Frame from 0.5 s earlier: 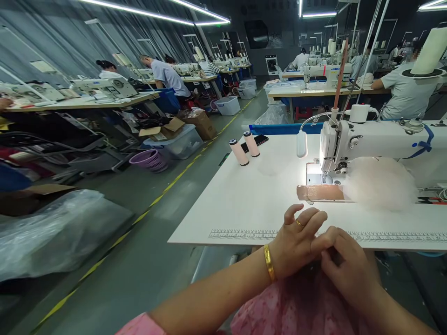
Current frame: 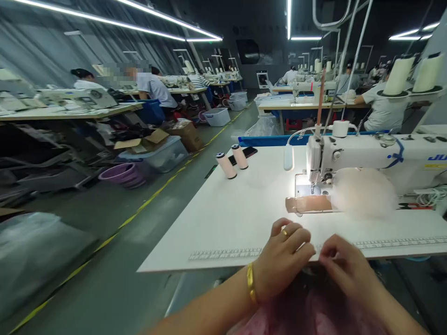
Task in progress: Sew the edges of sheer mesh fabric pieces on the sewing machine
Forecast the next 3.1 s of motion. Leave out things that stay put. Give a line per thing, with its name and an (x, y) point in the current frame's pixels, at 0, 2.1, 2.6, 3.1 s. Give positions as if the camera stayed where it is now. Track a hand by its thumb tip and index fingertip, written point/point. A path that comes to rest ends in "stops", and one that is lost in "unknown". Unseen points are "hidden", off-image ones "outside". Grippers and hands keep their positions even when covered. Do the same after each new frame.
sheer pale pink mesh fabric piece: (314, 284) (303, 226) (284, 227) (307, 217)
left hand: (315, 247)/(309, 254) (308, 224)/(302, 210) (289, 214)/(290, 208) (283, 210)/(285, 203)
right hand: (322, 257)/(322, 263) (303, 216)/(300, 218) unknown

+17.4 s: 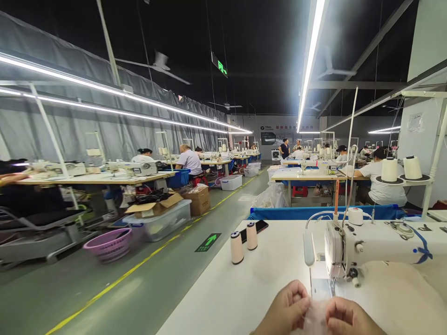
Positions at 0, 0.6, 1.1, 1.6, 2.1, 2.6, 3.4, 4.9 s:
sheer pale pink mesh fabric piece: (316, 318) outside outside outside outside outside outside outside
left hand: (311, 297)/(303, 302) (319, 298)/(310, 301) (311, 286)/(311, 298) unknown
right hand: (330, 328)/outside (324, 311)/(331, 311) (331, 310)/(334, 316) outside outside (342, 301)/(344, 309) (335, 302)/(340, 310) (340, 306)/(347, 316)

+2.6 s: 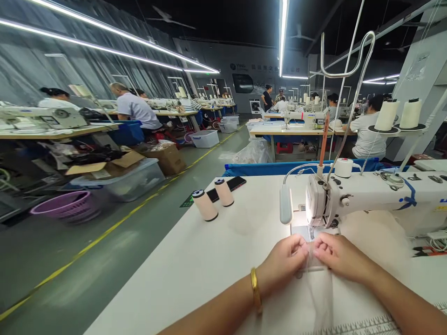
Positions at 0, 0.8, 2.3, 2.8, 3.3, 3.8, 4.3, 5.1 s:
sheer pale pink mesh fabric piece: (313, 284) (316, 279) (318, 286) (319, 285) (318, 278) (318, 278) (316, 272) (313, 256)
left hand: (308, 253)/(303, 255) (311, 252)/(303, 260) (309, 255)/(305, 262) (310, 253)/(310, 267) (309, 258)/(314, 253) (309, 256)/(316, 247) (309, 258)/(315, 247) (307, 262)/(309, 258)
right hand: (317, 248)/(318, 253) (310, 251)/(314, 256) (315, 251)/(321, 259) (318, 248)/(319, 257) (325, 244)/(318, 251) (325, 242)/(317, 244) (323, 242)/(314, 243) (319, 254)/(318, 260)

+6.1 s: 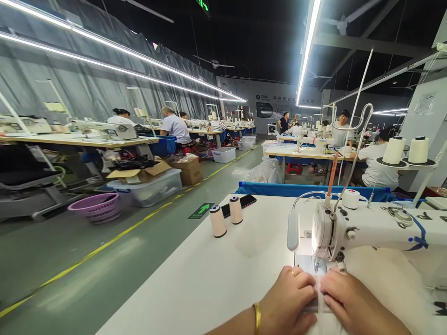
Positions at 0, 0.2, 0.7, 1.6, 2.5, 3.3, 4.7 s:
sheer pale pink mesh fabric piece: (321, 312) (320, 312) (322, 310) (323, 275) (324, 271) (325, 272) (324, 281)
left hand: (313, 323)/(315, 303) (314, 322)/(316, 302) outside/(316, 313) (306, 292)/(316, 280) (319, 288)/(318, 290) (317, 293)/(314, 293) (326, 287)/(316, 303)
right hand: (329, 294)/(328, 303) (328, 294)/(327, 303) (328, 323)/(326, 307) (331, 273)/(327, 283) (333, 265)/(326, 275) (334, 260)/(334, 279) (332, 286)/(329, 296)

